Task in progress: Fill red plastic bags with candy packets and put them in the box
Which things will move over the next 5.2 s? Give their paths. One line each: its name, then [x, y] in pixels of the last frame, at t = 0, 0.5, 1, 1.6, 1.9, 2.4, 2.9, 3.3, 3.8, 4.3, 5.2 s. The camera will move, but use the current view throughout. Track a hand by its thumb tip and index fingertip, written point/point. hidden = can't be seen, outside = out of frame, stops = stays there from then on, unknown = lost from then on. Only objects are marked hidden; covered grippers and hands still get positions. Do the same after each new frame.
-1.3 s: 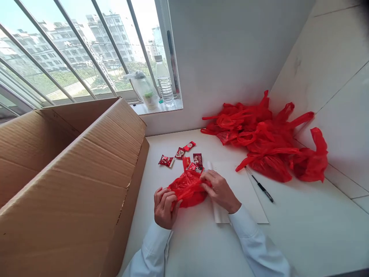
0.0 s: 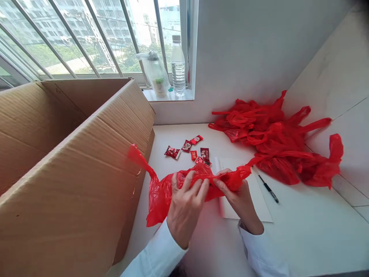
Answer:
red plastic bag with candy: [187, 191] [198, 192] [194, 184] [198, 180] [194, 181] [190, 185] [191, 183] [199, 183] [199, 184] [197, 189] [195, 193]
left hand: [195, 192]/[207, 185] [176, 207]/[181, 185] [169, 195]/[173, 202] [190, 185]/[187, 175] [183, 190]/[180, 178] [170, 179]/[171, 177] [179, 175]/[182, 168] [194, 192]/[194, 181] [195, 191]/[195, 181] [187, 178]/[189, 174] [159, 210]/[161, 197]
right hand: [217, 180]/[216, 180] [254, 183]/[257, 169] [216, 178]/[209, 164] [209, 180]/[204, 174] [196, 184]/[197, 167] [200, 175]/[196, 176] [202, 172]/[192, 167] [217, 198]/[222, 192] [214, 190]/[212, 178] [215, 194]/[211, 185] [244, 181]/[242, 182]

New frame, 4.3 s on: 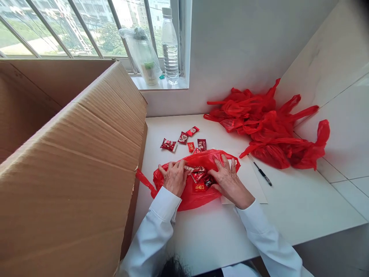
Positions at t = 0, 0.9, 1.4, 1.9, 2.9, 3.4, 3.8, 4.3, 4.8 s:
red plastic bag with candy: [196, 180] [196, 184] [210, 179] [193, 193] [205, 178] [195, 168] [193, 160] [190, 164] [194, 165]
left hand: [186, 170]/[188, 166] [160, 204]/[161, 191] [169, 144]/[165, 138] [178, 227]/[156, 206] [212, 172]/[205, 151] unknown
right hand: [214, 184]/[210, 175] [243, 168]/[241, 170] [245, 143]/[239, 132] [254, 159]/[247, 154] [193, 160]/[179, 159] [193, 140]/[191, 144] [202, 127]/[204, 128] [210, 135]/[199, 138] [195, 145]/[187, 146]

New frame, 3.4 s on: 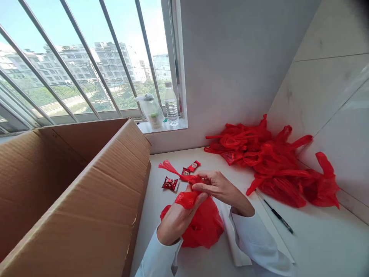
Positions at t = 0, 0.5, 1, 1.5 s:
red plastic bag with candy: [199, 219] [196, 210] [194, 213] [199, 213]
right hand: [195, 185]/[194, 189] [203, 172]/[205, 173] [211, 180]/[201, 183] [198, 188]/[191, 190]

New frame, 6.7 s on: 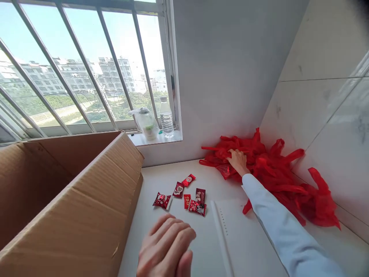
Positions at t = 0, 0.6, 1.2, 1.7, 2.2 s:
red plastic bag with candy: [234, 158] [200, 228] [199, 256] [197, 244] [198, 258]
left hand: [182, 237]/[191, 239] [183, 213]/[184, 216] [194, 254]/[191, 250] [169, 243]/[164, 246] [191, 252]/[195, 251]
right hand: [226, 156]/[227, 152] [213, 208]/[213, 209] [198, 248]/[197, 244] [223, 229]/[226, 233] [206, 241]/[207, 243]

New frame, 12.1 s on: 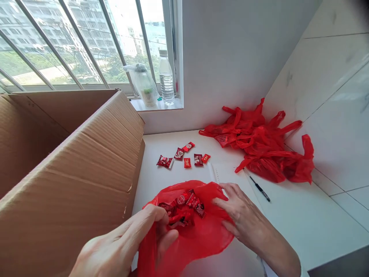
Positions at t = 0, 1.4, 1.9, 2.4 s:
red plastic bag with candy: [187, 225] [222, 253] [219, 226] [207, 226]
right hand: [228, 217]/[214, 206] outside [233, 196]/[229, 199] unknown

